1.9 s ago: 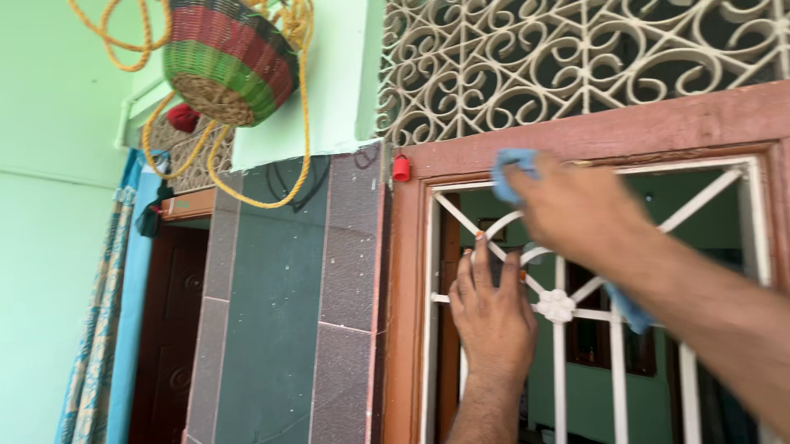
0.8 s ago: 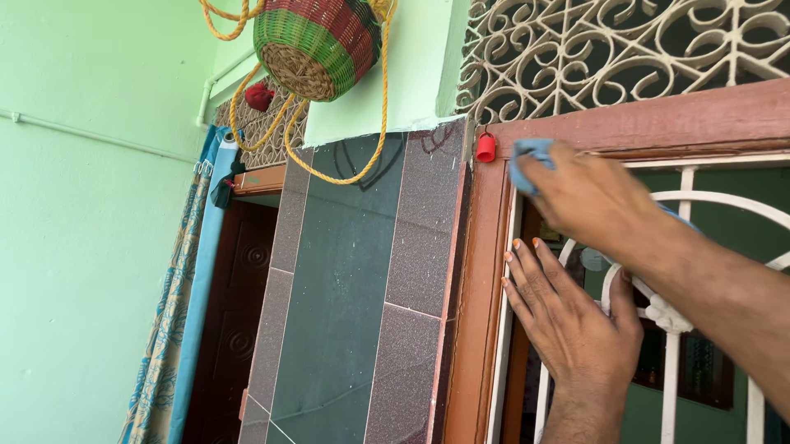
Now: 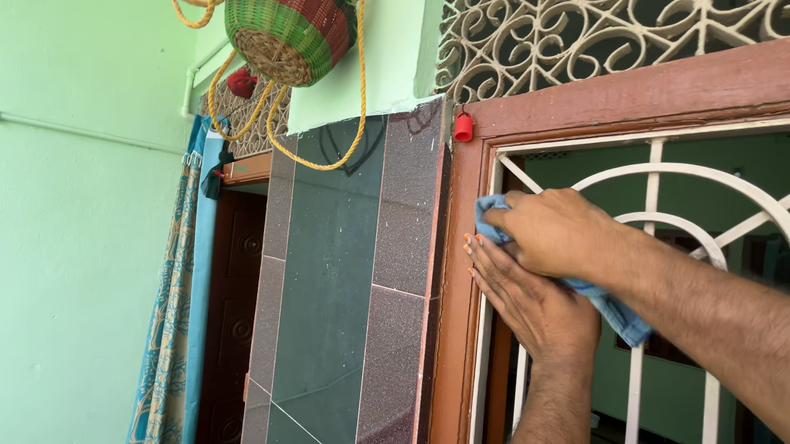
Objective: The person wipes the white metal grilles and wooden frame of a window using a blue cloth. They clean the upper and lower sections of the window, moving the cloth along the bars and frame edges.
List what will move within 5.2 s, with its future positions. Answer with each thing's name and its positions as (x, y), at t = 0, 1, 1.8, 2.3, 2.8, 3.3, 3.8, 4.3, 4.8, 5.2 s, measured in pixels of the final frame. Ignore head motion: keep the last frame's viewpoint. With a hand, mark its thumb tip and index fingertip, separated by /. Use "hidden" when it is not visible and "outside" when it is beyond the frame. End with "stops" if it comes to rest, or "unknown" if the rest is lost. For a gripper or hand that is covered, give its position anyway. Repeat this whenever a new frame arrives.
blue cloth: (494, 220) (652, 184) (784, 308) (721, 435) outside outside outside outside (609, 322) (608, 387)
left hand: (570, 259)/(484, 233) (590, 254)/(538, 226) (603, 281)/(568, 241) outside/(691, 416) outside/(787, 375) outside/(782, 428) outside/(636, 430) outside (622, 364)/(560, 305) (622, 403)/(582, 390)
right hand: (511, 235)/(502, 211) (650, 218)/(662, 182) outside outside/(718, 420) outside outside outside outside outside outside

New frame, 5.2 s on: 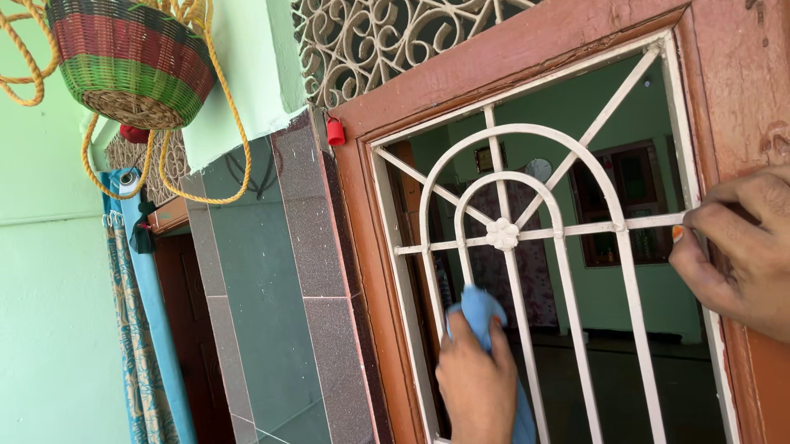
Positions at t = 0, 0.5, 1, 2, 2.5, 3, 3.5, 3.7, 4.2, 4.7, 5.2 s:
blue cloth: (481, 314) (421, 247) (444, 366) (424, 337) (420, 352) (431, 261) (458, 404) (479, 331) (486, 371) (514, 256) (546, 411)
left hand: (491, 323)/(466, 324) (438, 262)/(401, 238) (455, 377)/(426, 366) (430, 388)/(432, 356) (430, 392)/(427, 356) (435, 282)/(405, 256) (456, 419)/(434, 389) (485, 343)/(445, 314) (489, 395)/(460, 364) (536, 271)/(474, 251) (530, 419)/(507, 397)
right hand: (694, 233)/(695, 226) (696, 236)/(697, 236) (678, 234)/(681, 228) (684, 251)/(687, 246) (684, 248)/(686, 246) (682, 248)/(684, 246) (672, 239)/(679, 242) (676, 243)/(681, 240) (676, 235)/(671, 223) (676, 221)/(674, 209) (670, 268)/(683, 257)

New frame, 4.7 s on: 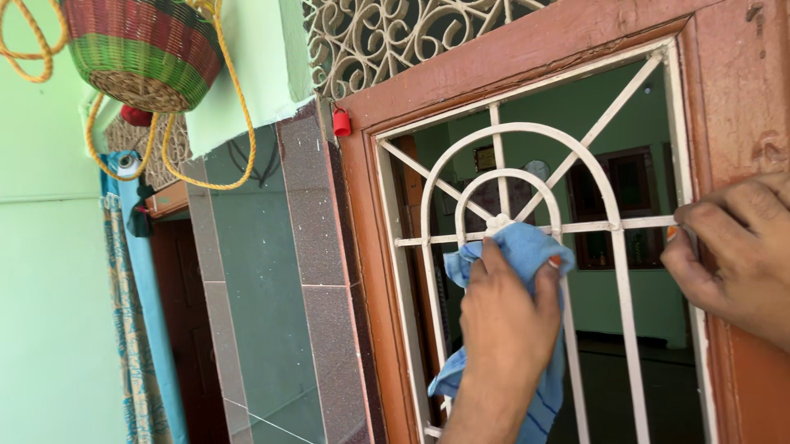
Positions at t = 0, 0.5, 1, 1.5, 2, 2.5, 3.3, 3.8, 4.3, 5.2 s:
blue cloth: (521, 259) (544, 415) (562, 273) (560, 330) (576, 186) (614, 426) outside outside outside outside
left hand: (542, 275)/(480, 252) (527, 422)/(505, 400) (508, 301)/(494, 274) (521, 357)/(498, 289) (579, 305)/(541, 259) (575, 442)/(539, 408) outside outside/(759, 362) outside outside
right hand: (687, 231)/(686, 219) (679, 278)/(693, 268) (592, 295)/(560, 228) (570, 386)/(538, 340) (603, 245)/(565, 181) outside outside outside outside outside

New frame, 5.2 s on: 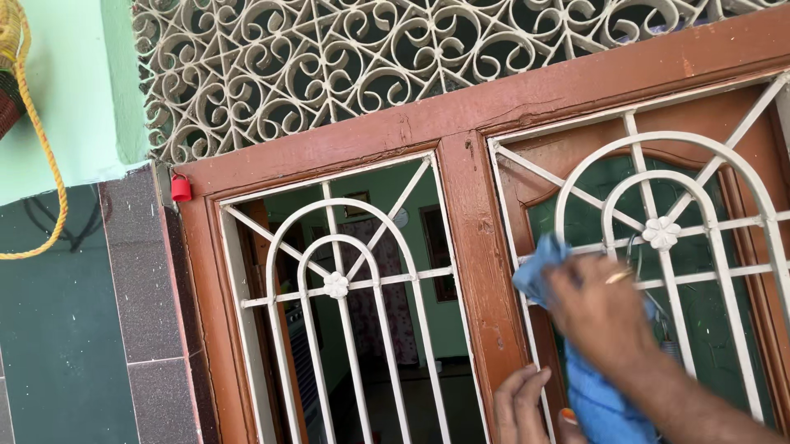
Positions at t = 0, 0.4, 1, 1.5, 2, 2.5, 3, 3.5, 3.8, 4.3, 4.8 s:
blue cloth: (555, 296) outside (681, 303) (653, 416) (639, 225) (683, 240) (723, 223) outside outside outside outside
left hand: (554, 415)/(543, 381) outside (628, 313)/(617, 281) (687, 339)/(648, 273) (653, 348)/(601, 287) (630, 347)/(586, 286) (636, 354)/(598, 280) (642, 333)/(613, 258) (655, 326)/(628, 257) (682, 262)/(647, 236) (683, 295)/(672, 231)
right hand: (554, 293)/(555, 274) outside (675, 324)/(687, 245) outside/(678, 397) (628, 278)/(624, 211) (671, 236)/(685, 194) (745, 227)/(728, 185) outside outside outside outside

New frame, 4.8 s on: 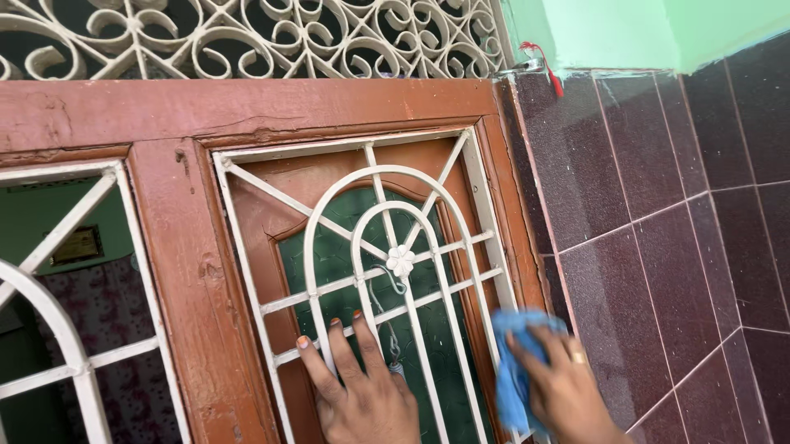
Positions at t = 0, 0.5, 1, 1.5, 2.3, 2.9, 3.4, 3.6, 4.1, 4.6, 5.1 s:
blue cloth: (518, 358) (488, 361) (532, 372) outside outside outside outside outside outside outside outside
left hand: (376, 375)/(359, 311) (382, 375)/(358, 315) (380, 393)/(356, 341) (364, 397)/(347, 351) (373, 407)/(358, 355) outside/(348, 414) outside outside outside outside outside
right hand: (538, 370)/(510, 341) (497, 360)/(484, 321) (545, 391)/(527, 355) outside outside outside outside outside outside outside outside

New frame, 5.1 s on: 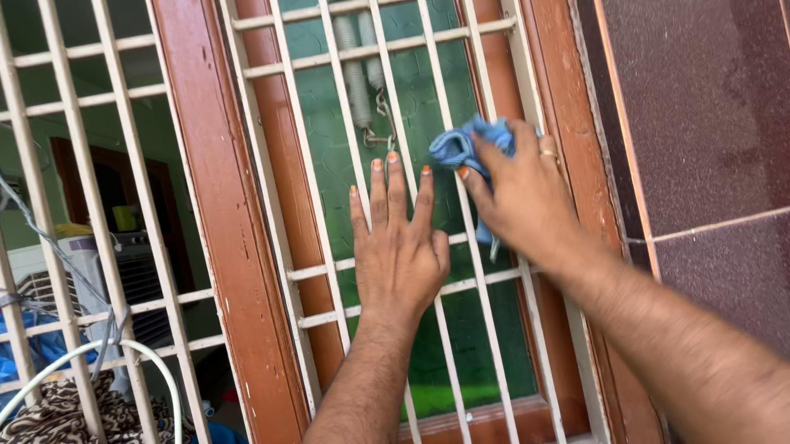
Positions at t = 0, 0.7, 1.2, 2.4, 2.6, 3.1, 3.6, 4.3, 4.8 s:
blue cloth: (470, 154) (457, 216) (384, 259) (319, 398) (248, 340) (366, 410) outside (407, 436) outside
left hand: (429, 230)/(421, 172) (434, 307)/(407, 254) (418, 370)/(374, 312) (301, 418)/(283, 359) (308, 419)/(292, 370) (299, 421)/(298, 373) (296, 419)/(300, 377) (294, 430)/(299, 384) outside/(316, 403)
right hand: (467, 173)/(473, 131) (446, 257)/(421, 209) (383, 259)/(375, 207) (316, 348)/(313, 297) (280, 338)/(230, 283) (367, 368)/(385, 338) outside outside outside

